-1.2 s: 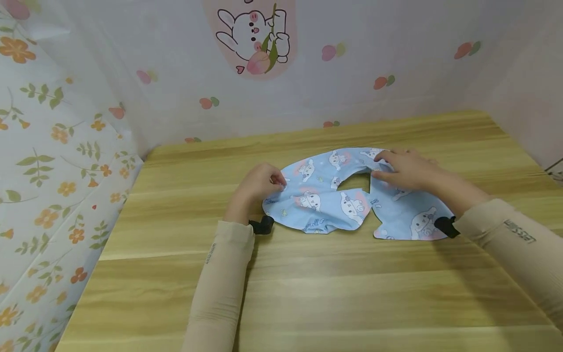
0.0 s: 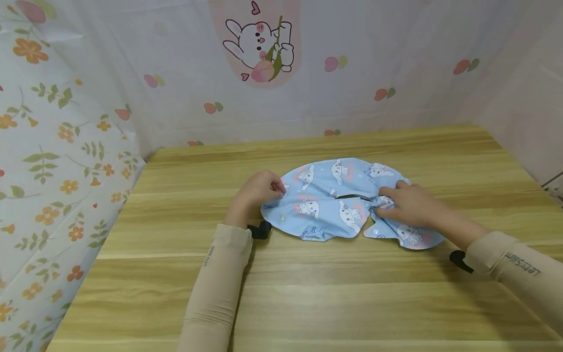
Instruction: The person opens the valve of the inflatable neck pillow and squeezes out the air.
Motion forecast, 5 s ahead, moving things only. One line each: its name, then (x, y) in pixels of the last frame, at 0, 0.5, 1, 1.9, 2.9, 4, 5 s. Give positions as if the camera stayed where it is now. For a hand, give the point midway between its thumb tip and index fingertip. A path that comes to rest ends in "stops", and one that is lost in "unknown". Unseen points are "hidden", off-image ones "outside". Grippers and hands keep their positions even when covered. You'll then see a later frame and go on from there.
light blue inflatable neck pillow: (352, 199) (346, 201) (347, 197) (359, 191) (358, 188) (358, 186) (359, 184)
left hand: (285, 195) (285, 195) (285, 191) (288, 191) (282, 186) (276, 186) (302, 180)
right hand: (379, 205) (376, 199) (384, 190) (362, 184) (403, 207) (401, 204) (384, 182)

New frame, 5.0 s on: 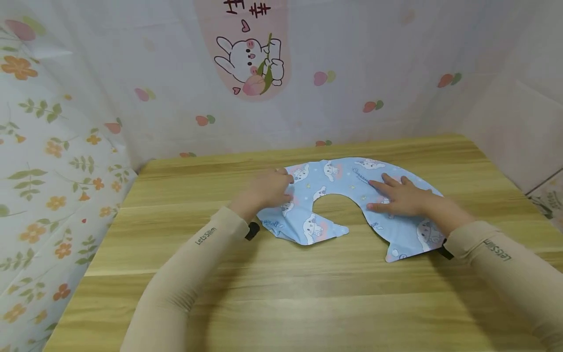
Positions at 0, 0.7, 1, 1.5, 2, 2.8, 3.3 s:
light blue inflatable neck pillow: (350, 194) (343, 193) (342, 191) (342, 187) (343, 184) stops
left hand: (293, 190) (278, 216) (277, 210) (278, 201) unknown
right hand: (374, 192) (375, 191) (387, 193) (404, 203) (415, 199) (406, 197) (394, 197)

